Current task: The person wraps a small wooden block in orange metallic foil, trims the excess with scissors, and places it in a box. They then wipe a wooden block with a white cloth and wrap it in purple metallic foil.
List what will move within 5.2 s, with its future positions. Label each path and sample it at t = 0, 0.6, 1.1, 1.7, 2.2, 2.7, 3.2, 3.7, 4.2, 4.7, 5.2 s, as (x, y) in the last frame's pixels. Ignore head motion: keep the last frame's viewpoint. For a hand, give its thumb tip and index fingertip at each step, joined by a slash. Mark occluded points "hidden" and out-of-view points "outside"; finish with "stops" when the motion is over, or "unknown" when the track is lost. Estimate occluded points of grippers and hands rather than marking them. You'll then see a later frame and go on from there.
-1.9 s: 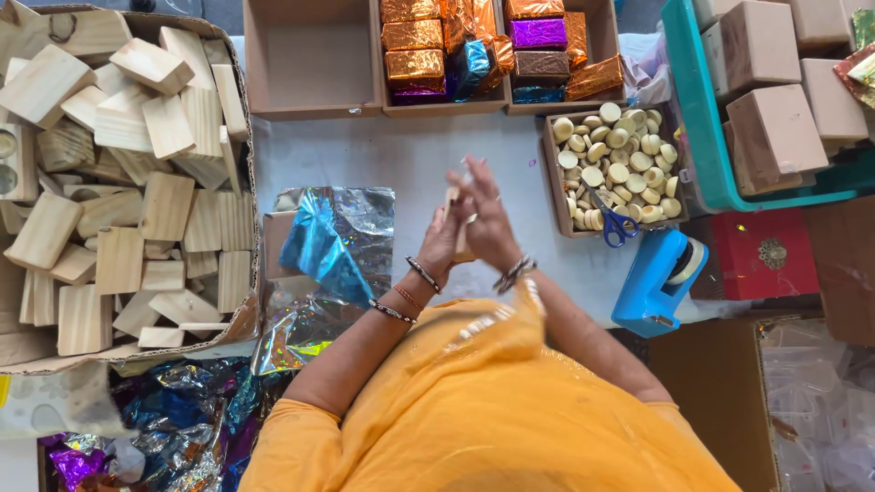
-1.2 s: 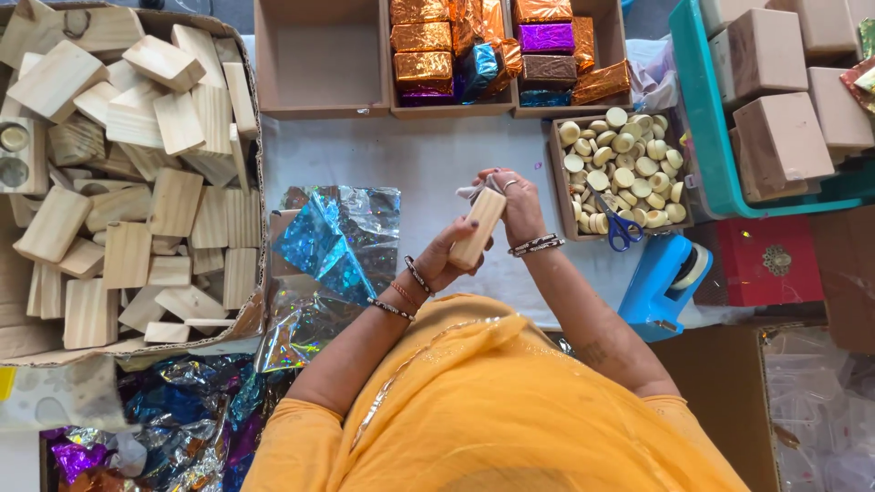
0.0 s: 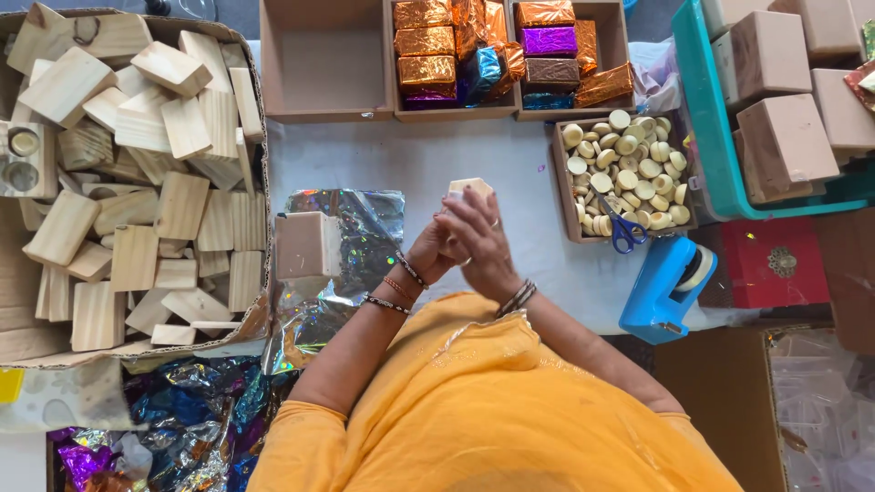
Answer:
wooden block with swivel lid: (468, 202) (478, 207) (482, 228) (461, 206) (477, 229) (494, 244) (480, 252) (465, 218) (471, 209) stops
white cloth: (455, 202) (458, 208) (511, 194) (473, 220) (514, 189) (507, 184) (482, 206) (498, 216) (452, 226) (436, 242) (439, 234)
left hand: (447, 206)/(474, 205) (459, 213)/(473, 200) (464, 210)/(483, 206) (441, 193)/(467, 190) (477, 216)/(485, 205) (488, 218)/(498, 204) (474, 217)/(485, 214) (451, 203)/(436, 195) (443, 207)/(471, 206) (437, 198)/(466, 188) (443, 197)/(470, 184)
right hand: (453, 234)/(440, 216) (454, 231)/(444, 219) (525, 175)/(504, 182) (479, 215)/(487, 189) (527, 178)/(509, 168) (522, 174)/(499, 177) (490, 195)/(475, 191) (491, 208)/(482, 205) (463, 237)/(440, 205) (441, 238)/(430, 208) (439, 238)/(432, 207)

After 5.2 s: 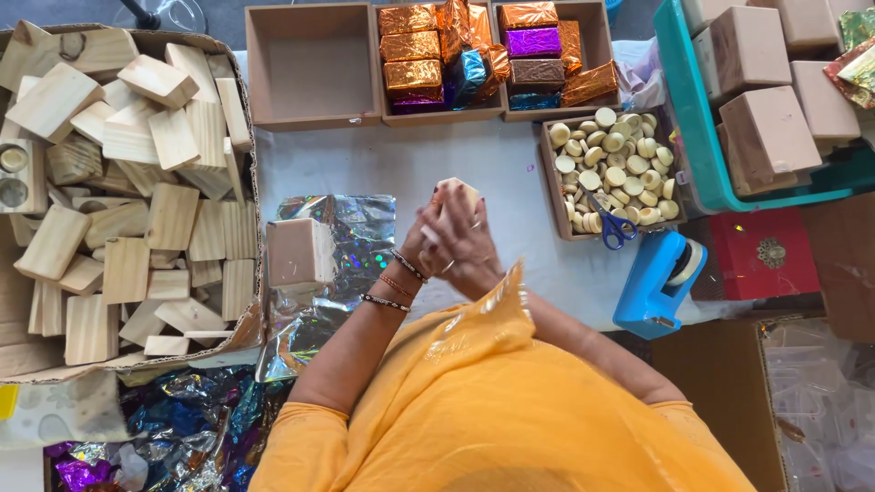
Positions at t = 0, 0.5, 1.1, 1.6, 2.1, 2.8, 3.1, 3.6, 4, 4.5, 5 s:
wooden block with swivel lid: (457, 208) (438, 188) (445, 179) (445, 177) (456, 172) (457, 197) (459, 183) (448, 183) (414, 147) (398, 146) (418, 148)
white cloth: (431, 235) (429, 210) (416, 181) (423, 178) (433, 169) (446, 157) (463, 132) (439, 132) (411, 161) (411, 169) (434, 142)
left hand: (434, 198)/(461, 184) (422, 176)/(447, 161) (424, 160)/(451, 142) (427, 165)/(449, 144) (439, 171)/(462, 160) (444, 176)/(455, 171) (448, 178)/(451, 170) (431, 158)/(434, 141) (399, 147)/(401, 128) (388, 140)/(380, 125) (408, 141)/(418, 125)
right hand: (432, 239)/(423, 208) (432, 207)/(428, 167) (420, 190)/(411, 155) (423, 190)/(420, 147) (425, 191)/(422, 149) (449, 169)/(454, 148) (469, 130)/(464, 129) (448, 128)/(442, 106) (428, 166)/(416, 134) (422, 178)/(422, 141) (436, 171)/(439, 130)

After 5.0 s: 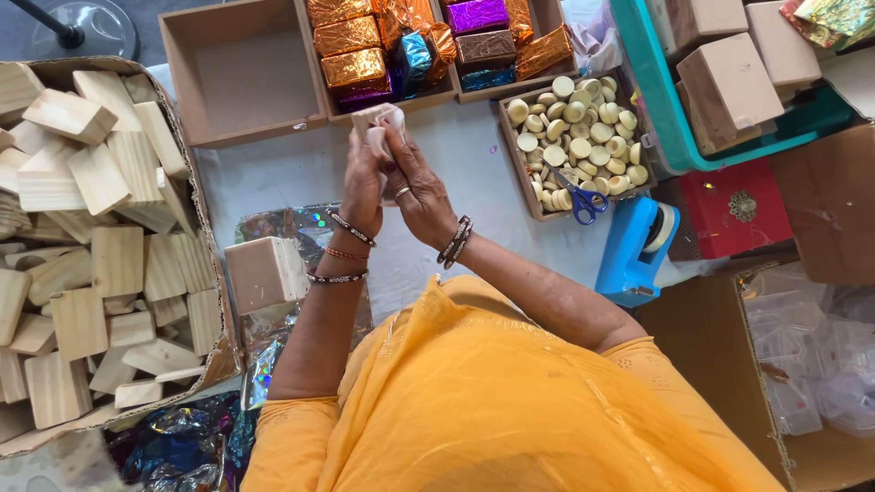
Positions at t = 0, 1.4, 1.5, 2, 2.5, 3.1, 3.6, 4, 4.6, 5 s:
wooden block with swivel lid: (373, 139) (378, 145) (392, 166) (382, 162) (399, 178) (393, 184) (425, 197) (391, 169) (389, 186) (432, 210)
white cloth: (386, 134) (394, 159) (387, 149) (384, 184) (394, 174) (419, 163) (394, 137) (391, 169) (420, 221) (494, 245)
left hand: (361, 134)/(371, 114) (370, 144)/(377, 132) (379, 148)/(385, 134) (352, 148)/(360, 125) (364, 148)/(392, 143) (348, 156)/(393, 152) (395, 164)/(428, 146) (367, 149)/(409, 141) (355, 168)/(394, 164) (403, 188)/(433, 188)
right hand: (393, 165)/(388, 120) (410, 169)/(399, 125) (407, 155)/(399, 110) (402, 186)/(397, 140) (414, 179)/(408, 136) (446, 154)/(421, 143) (405, 152)/(396, 111) (400, 190)/(392, 148) (435, 238)/(421, 209) (475, 236)/(479, 208)

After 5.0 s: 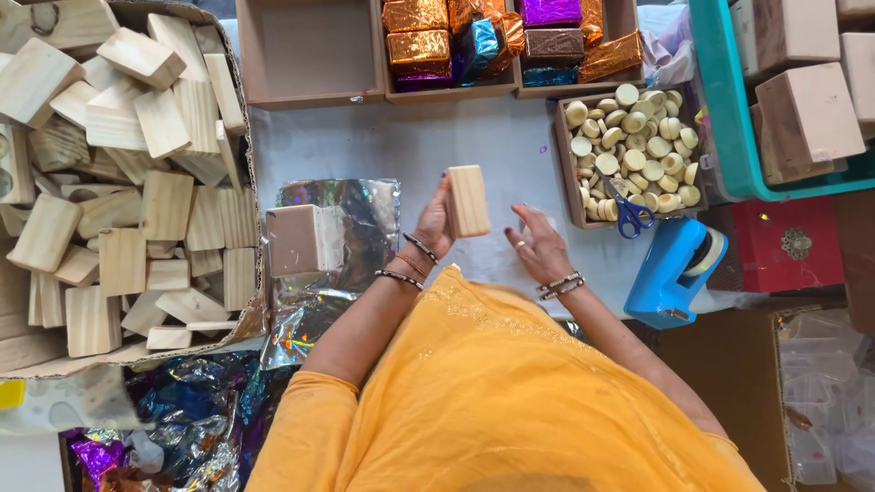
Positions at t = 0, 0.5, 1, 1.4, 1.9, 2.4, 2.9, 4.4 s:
wooden block with swivel lid: (468, 201) (475, 211) (444, 190) (467, 211) (467, 204) (465, 196) (492, 202) (467, 200)
white cloth: (526, 239) (526, 239) (541, 225) (507, 169) (484, 188) (485, 197) (505, 201) (496, 250)
left hand: (442, 175)/(471, 179) (454, 192)/(476, 200) (424, 177)/(454, 184) (454, 192)/(474, 199) (461, 193)/(466, 192) (452, 185)/(462, 180) (495, 196)/(484, 185) (444, 206)/(438, 197)
right hand: (508, 233)/(516, 206) (501, 209)/(517, 163) (525, 258)/(520, 233) (513, 203)/(513, 184) (475, 216)/(475, 203) (500, 195)/(490, 191) (497, 208)/(499, 219) (609, 180)/(608, 175)

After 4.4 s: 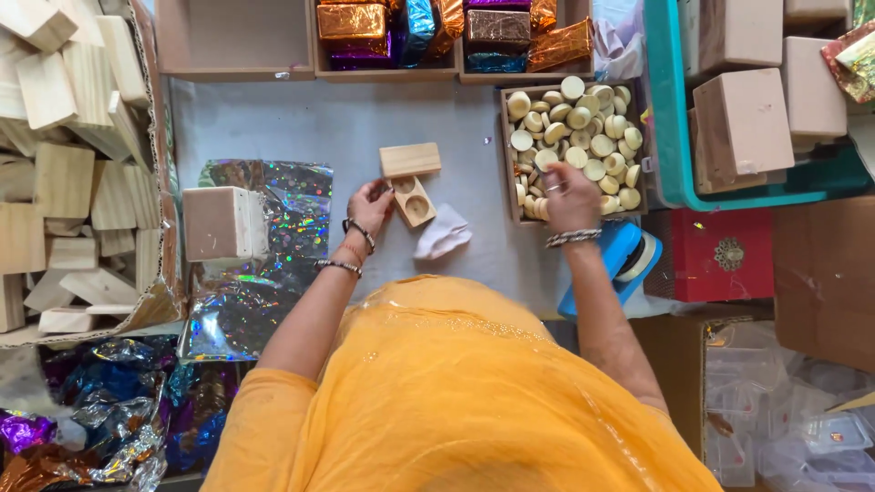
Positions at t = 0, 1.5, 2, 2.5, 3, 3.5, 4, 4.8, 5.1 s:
wooden block with swivel lid: (412, 184) (406, 172) (406, 172) (406, 172) (406, 172) (406, 172) (406, 172) (406, 172) (395, 169)
small round wooden cup: (552, 178) (398, 186) (401, 180) stops
small round wooden cup: hidden hidden hidden (519, 136) (461, 152) (413, 203) (399, 203) stops
left hand: (391, 189)/(386, 179) (367, 216)/(371, 207) (366, 216)/(372, 207) (369, 215)/(375, 206) (368, 214)/(373, 205) (366, 215)/(371, 206) (369, 214)/(374, 205) (391, 266)/(393, 243) (391, 268)/(393, 247)
right hand: (550, 172)/(549, 167) (409, 196)/(405, 186) (414, 194)/(408, 184) (528, 152)/(525, 134) (470, 156)/(476, 148) (425, 207)/(425, 198) (426, 215)/(421, 201) (415, 200)/(413, 188) (388, 196)/(365, 128)

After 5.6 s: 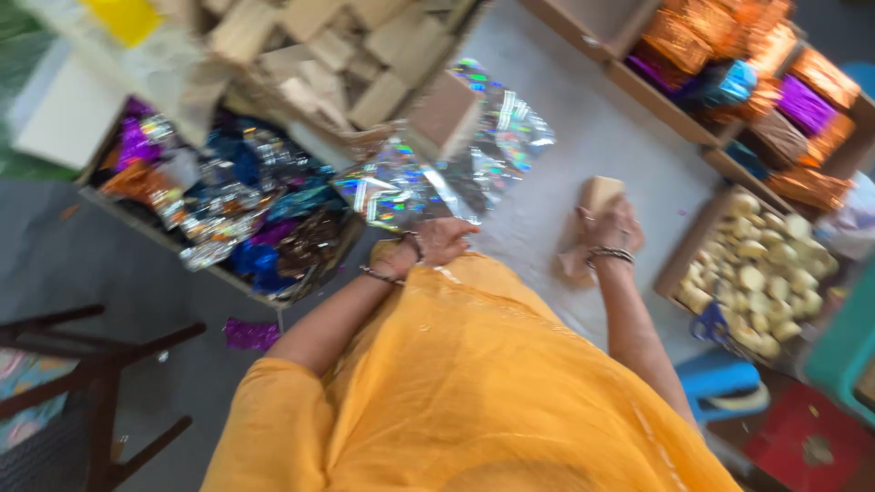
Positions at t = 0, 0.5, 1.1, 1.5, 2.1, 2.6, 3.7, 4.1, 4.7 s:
wooden block with swivel lid: (600, 205) (585, 187) stops
purple foil sheet: hidden hidden hidden hidden (115, 128) (115, 128) (142, 198) (212, 215) (328, 234)
crumpled teal foil sheet: (301, 201) (301, 201) (317, 160) (318, 152) (239, 145) (295, 207) (301, 233) (267, 201) (267, 201)
left hand: (466, 245)/(475, 229) (341, 187)/(341, 182) (294, 189)/(289, 170) (303, 179)/(305, 166) (246, 153)/(246, 159) (304, 222)/(297, 218) (293, 241)/(295, 227) (258, 195)/(258, 181) (395, 199)/(407, 188)
right hand: (577, 211)/(621, 201) (545, 213)/(557, 196) (530, 210)/(538, 190) (533, 210)/(542, 189) (538, 197)/(548, 189) (377, 199)/(365, 189) (331, 204)/(322, 190) (402, 187)/(397, 171) (471, 194)/(475, 172)

